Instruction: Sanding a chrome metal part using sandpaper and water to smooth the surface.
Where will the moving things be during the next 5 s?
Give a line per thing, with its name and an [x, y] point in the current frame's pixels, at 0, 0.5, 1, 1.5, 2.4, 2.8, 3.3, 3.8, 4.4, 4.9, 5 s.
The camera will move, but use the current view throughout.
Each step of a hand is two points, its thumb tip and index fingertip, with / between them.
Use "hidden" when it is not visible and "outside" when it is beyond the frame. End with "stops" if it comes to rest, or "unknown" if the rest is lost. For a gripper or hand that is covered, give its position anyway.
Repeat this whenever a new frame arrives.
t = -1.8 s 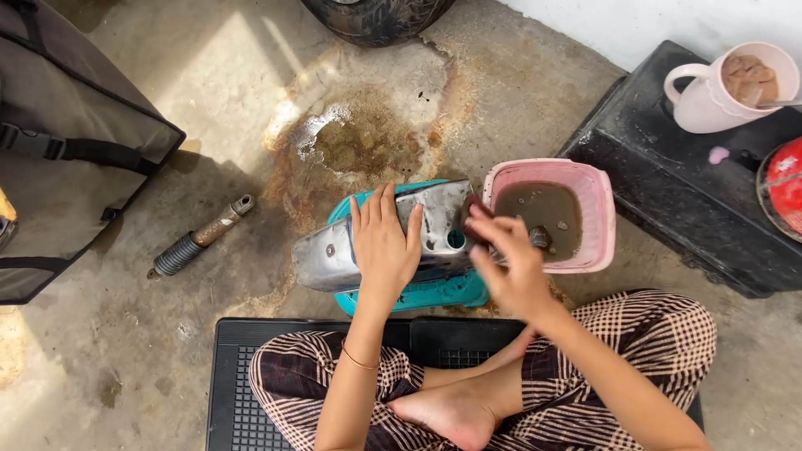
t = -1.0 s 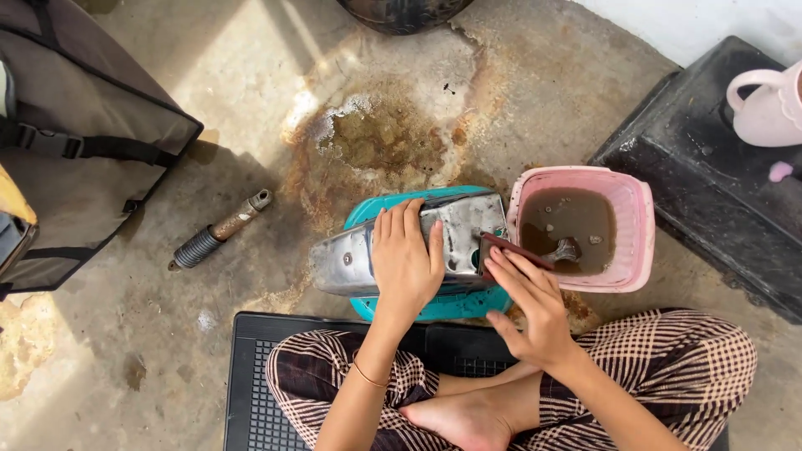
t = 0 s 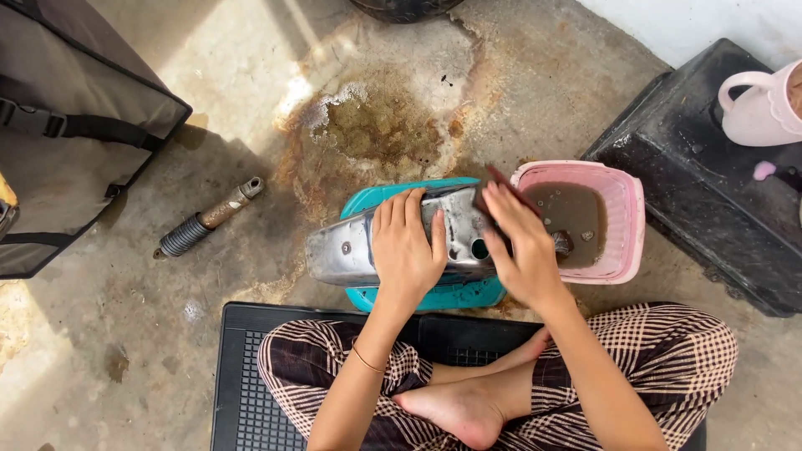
reddish-brown sandpaper: [501, 197] [501, 183] [502, 179] [504, 193] [471, 224] [497, 188] [485, 199] [480, 219] [489, 214] [483, 241] [507, 207]
left hand: [438, 211]/[423, 192] [440, 212]/[422, 192] [441, 211]/[421, 191] [439, 211]/[422, 193] [427, 211]/[422, 192] stops
right hand: [484, 231]/[483, 191] [486, 211]/[484, 176] [491, 205]/[485, 174] [489, 220]/[486, 185] [434, 272]/[442, 222] [483, 212]/[479, 179] [468, 223]/[463, 191] [452, 248]/[450, 213] [473, 241]/[473, 205] [456, 284]/[456, 238] [493, 234]/[494, 197]

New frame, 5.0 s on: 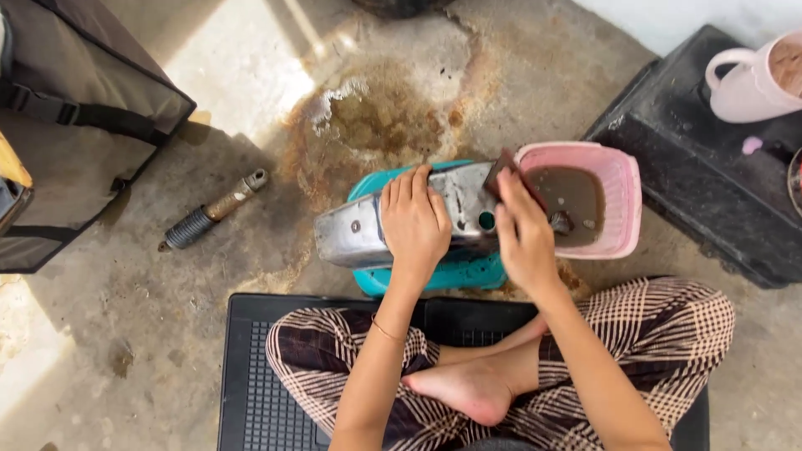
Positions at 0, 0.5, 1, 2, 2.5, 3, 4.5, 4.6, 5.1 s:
chrome metal cover: [410, 217] [408, 215] [408, 216] [390, 231] [388, 225] [385, 231] [412, 233] [419, 231] [431, 236]
reddish-brown sandpaper: [510, 179] [502, 200] [494, 201] [471, 168] [472, 162] [468, 169] [477, 183] [461, 212] [530, 186]
right hand: [497, 206]/[498, 171] [481, 232]/[482, 194] [457, 241]/[471, 197] [428, 240]/[450, 162] [425, 239]/[451, 164] [423, 244]/[448, 166] [472, 216]/[465, 197] [455, 235]/[448, 205] [498, 203]/[515, 167]

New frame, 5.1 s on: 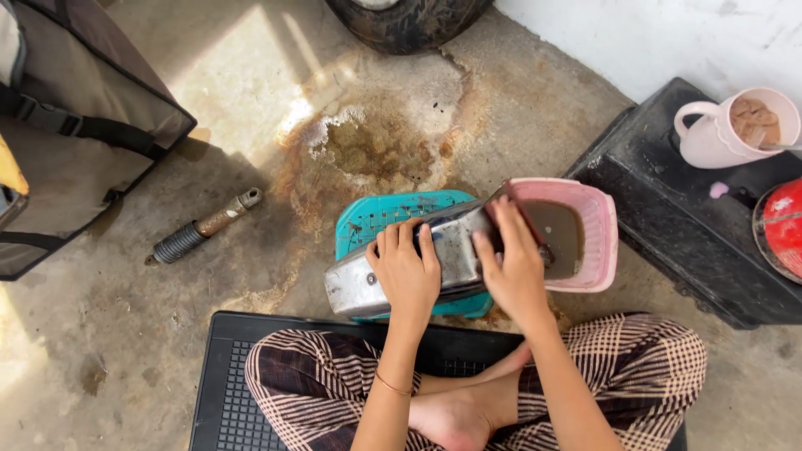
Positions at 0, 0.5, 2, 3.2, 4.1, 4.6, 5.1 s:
chrome metal cover: [416, 259] [421, 260] [398, 248] [381, 254] stops
reddish-brown sandpaper: [511, 215] [517, 239] [522, 244] [404, 239] [389, 232] [385, 230] [375, 247]
left hand: [424, 224]/[422, 223] [471, 298]/[425, 213] [429, 266]/[373, 213] [389, 246]/[395, 247] [380, 247]/[375, 238] [369, 237]/[362, 224] [371, 240]/[361, 230]
right hand: [481, 230]/[498, 197] [513, 213]/[505, 215] [525, 269]/[529, 249] [408, 253]/[416, 235] [404, 238]/[415, 220] [394, 232]/[400, 209] [372, 246]/[351, 230]

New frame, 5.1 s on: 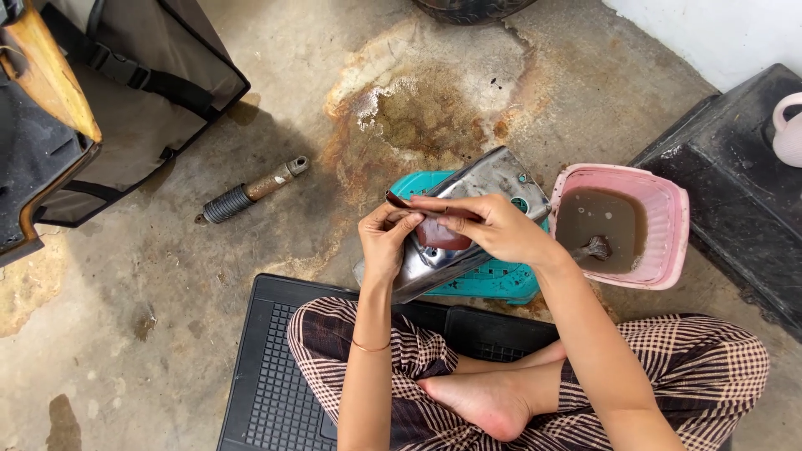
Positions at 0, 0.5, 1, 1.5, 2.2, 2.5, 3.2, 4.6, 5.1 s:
reddish-brown sandpaper: [432, 222] [498, 199] [503, 184] [471, 196] [487, 163] [488, 165] [507, 149] [467, 214] [523, 166]
left hand: [424, 216]/[414, 204] [430, 200]/[425, 187] [431, 203]/[428, 189] [426, 205]/[427, 189] stops
right hand: [437, 219]/[416, 201] [488, 229]/[479, 195] [474, 213]/[479, 181] [449, 217]/[459, 179] [457, 191]/[467, 158] [456, 195]/[468, 160] [474, 177]/[488, 147] [463, 231]/[458, 201] [502, 198]/[500, 172]

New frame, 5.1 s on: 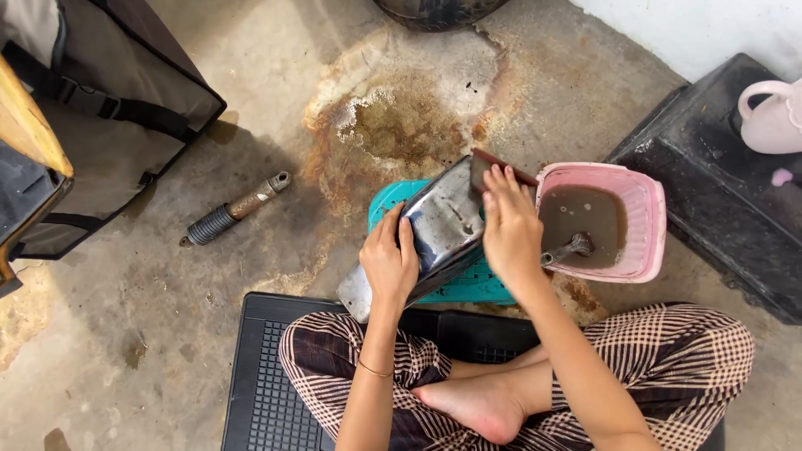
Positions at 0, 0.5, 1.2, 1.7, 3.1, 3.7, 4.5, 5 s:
chrome metal cover: [424, 241] [425, 241] [424, 236] [423, 241] [426, 242] [433, 238] [442, 223] [442, 226]
reddish-brown sandpaper: [499, 174] [487, 209] [506, 178] [439, 212] [444, 201] [546, 178] [604, 204] [637, 203]
left hand: [403, 219]/[403, 205] [406, 220]/[404, 206] [405, 219]/[403, 205] [404, 220]/[403, 206] [408, 222]/[406, 208] [452, 268]/[405, 203] [453, 256]/[424, 179] [463, 259]/[425, 182]
right hand: [480, 207]/[477, 181] [474, 234]/[470, 207] [492, 208]/[490, 185] [434, 228]/[427, 205] [438, 220]/[430, 192] [547, 204]/[546, 186] [624, 203]/[616, 190] [660, 198]/[641, 197]

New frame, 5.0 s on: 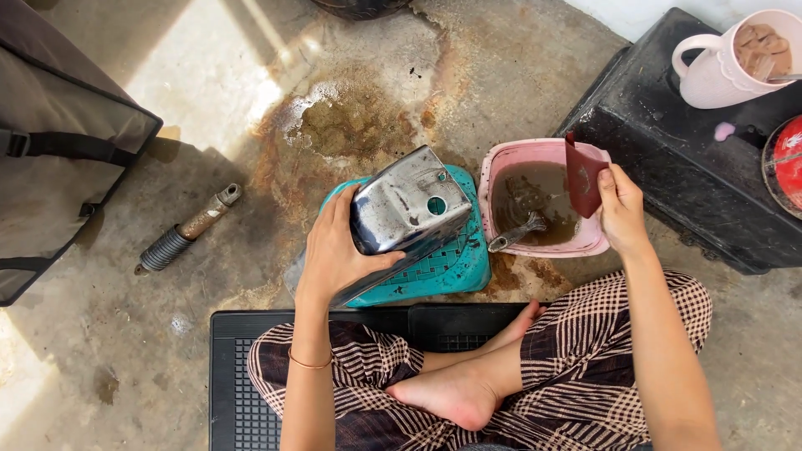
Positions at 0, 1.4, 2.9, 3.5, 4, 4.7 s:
chrome metal cover: [382, 227] [367, 234] stops
reddish-brown sandpaper: [584, 177] [412, 186] [396, 193] [410, 197] [444, 164] [418, 202]
left hand: [406, 258]/[359, 183] [379, 201]/[356, 190] [362, 207]/[356, 191] stops
right hand: [605, 169]/[588, 170] [390, 219]/[392, 175] [371, 232]/[381, 183] [380, 238]/[392, 189] [414, 204]/[424, 166] [399, 236]/[402, 196]

